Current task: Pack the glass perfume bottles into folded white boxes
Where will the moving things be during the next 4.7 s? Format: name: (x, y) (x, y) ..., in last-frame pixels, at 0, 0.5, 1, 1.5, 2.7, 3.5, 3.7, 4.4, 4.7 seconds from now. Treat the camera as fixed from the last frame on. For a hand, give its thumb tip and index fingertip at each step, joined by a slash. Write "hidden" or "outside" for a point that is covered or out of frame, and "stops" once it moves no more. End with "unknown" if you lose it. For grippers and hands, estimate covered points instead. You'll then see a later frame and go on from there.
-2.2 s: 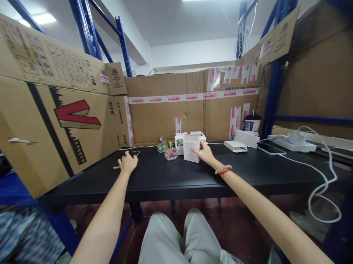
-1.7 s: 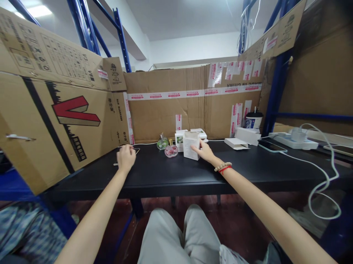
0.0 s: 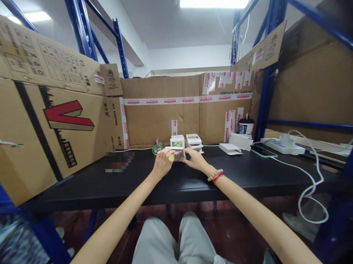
right hand: (180, 160)/(178, 153) (179, 159)/(178, 148) (183, 152)/(185, 140) (186, 149)/(184, 143) (185, 150)/(185, 148) (184, 151)/(183, 146) (185, 149)/(187, 139) (184, 150)/(183, 145) (186, 148)/(182, 145)

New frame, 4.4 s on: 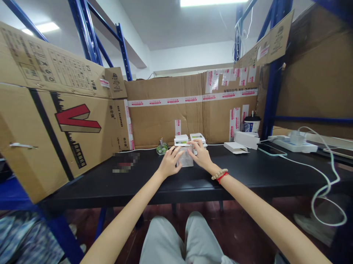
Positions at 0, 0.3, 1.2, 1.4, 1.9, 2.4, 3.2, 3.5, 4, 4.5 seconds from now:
left hand: (179, 161)/(184, 151) (178, 160)/(184, 149) (176, 157)/(181, 148) (176, 156)/(180, 148) (176, 158)/(181, 148) (176, 159)/(181, 148) (177, 158)/(182, 146) (180, 158)/(180, 148) (185, 165)/(180, 146) (180, 160)/(173, 150)
right hand: (188, 150)/(187, 144) (190, 147)/(186, 144) (187, 151)/(183, 146) (187, 150)/(184, 148) (188, 149)/(185, 147) (189, 148)/(185, 147) (187, 151)/(185, 147) (186, 155)/(186, 144) (186, 158)/(183, 148) (188, 159)/(185, 146)

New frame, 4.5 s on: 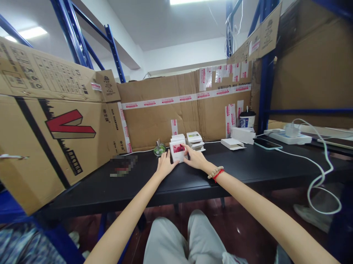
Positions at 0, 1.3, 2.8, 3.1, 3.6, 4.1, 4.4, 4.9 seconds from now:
white box with green picture: (194, 136) (194, 136) (194, 136) (194, 136) (193, 137) (196, 137) (201, 134) (201, 141)
left hand: (178, 160)/(171, 150) (177, 158)/(176, 161) (176, 158)/(175, 166) (176, 158)/(174, 166) (176, 159)/(175, 167) (176, 159)/(175, 166) (176, 159)/(176, 166) (180, 157)/(178, 158)
right hand: (185, 158)/(182, 145) (188, 160)/(186, 156) (209, 149)/(215, 145) (208, 146)/(210, 139) (198, 151)/(194, 146) (198, 148)/(196, 137) (202, 139)/(209, 128) (213, 140)/(209, 138)

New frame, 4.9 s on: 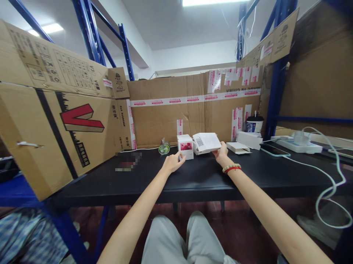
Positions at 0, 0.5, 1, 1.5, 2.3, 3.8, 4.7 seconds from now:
white box with green picture: (207, 142) (196, 159) (190, 154) (191, 159) (191, 156) (196, 167) (194, 162)
left hand: (185, 157)/(183, 158) (191, 164)/(191, 151) (186, 155)/(184, 150) (185, 154)/(183, 146) (182, 153)/(184, 148) (186, 157)/(187, 152) (183, 153)/(185, 147)
right hand: (219, 143)/(215, 141) (197, 148)/(193, 160) (198, 144)/(193, 154) unknown

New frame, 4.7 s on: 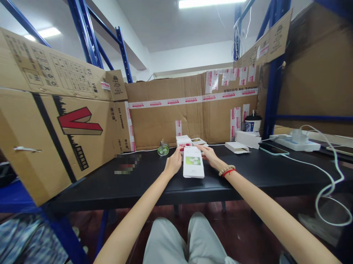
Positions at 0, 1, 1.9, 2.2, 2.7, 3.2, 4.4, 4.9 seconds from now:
white box with green picture: (193, 163) (197, 167) (196, 168) (195, 168) (194, 150) (188, 155) (186, 152) (186, 152)
left hand: (182, 154)/(184, 148) (184, 159)/(193, 153) (186, 159)/(192, 152) (186, 160)/(192, 152) (189, 160)/(188, 153) (185, 156)/(180, 151) (187, 164)/(186, 165) (186, 163)/(183, 168)
right hand: (196, 147)/(194, 147) (194, 150)/(192, 149) (192, 151)/(189, 151) (192, 151)/(189, 151) (198, 146)/(190, 151) (193, 149)/(191, 150) (217, 149)/(221, 144) (223, 148)/(226, 145)

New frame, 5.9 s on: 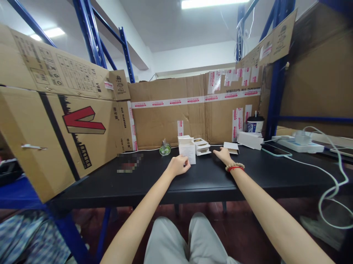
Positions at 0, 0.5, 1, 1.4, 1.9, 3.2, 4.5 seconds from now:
white box with green picture: (188, 153) (187, 152) (188, 152) (188, 151) (187, 152) (186, 151) (192, 159)
white cardboard insert: (231, 147) (227, 146) (223, 146) (219, 147) (218, 147) (198, 147) (194, 148)
left hand: (187, 162)/(186, 166) (187, 162)/(186, 165) (187, 162)/(186, 165) (187, 164)/(186, 166) (187, 164)/(186, 166) (192, 165)/(189, 161) (187, 155)/(182, 142)
right hand: (214, 151)/(216, 148) (219, 147)/(224, 141) (220, 148)/(223, 143) (217, 152)/(221, 144) (219, 149)/(220, 143) (190, 160)/(185, 156) (195, 158)/(193, 146)

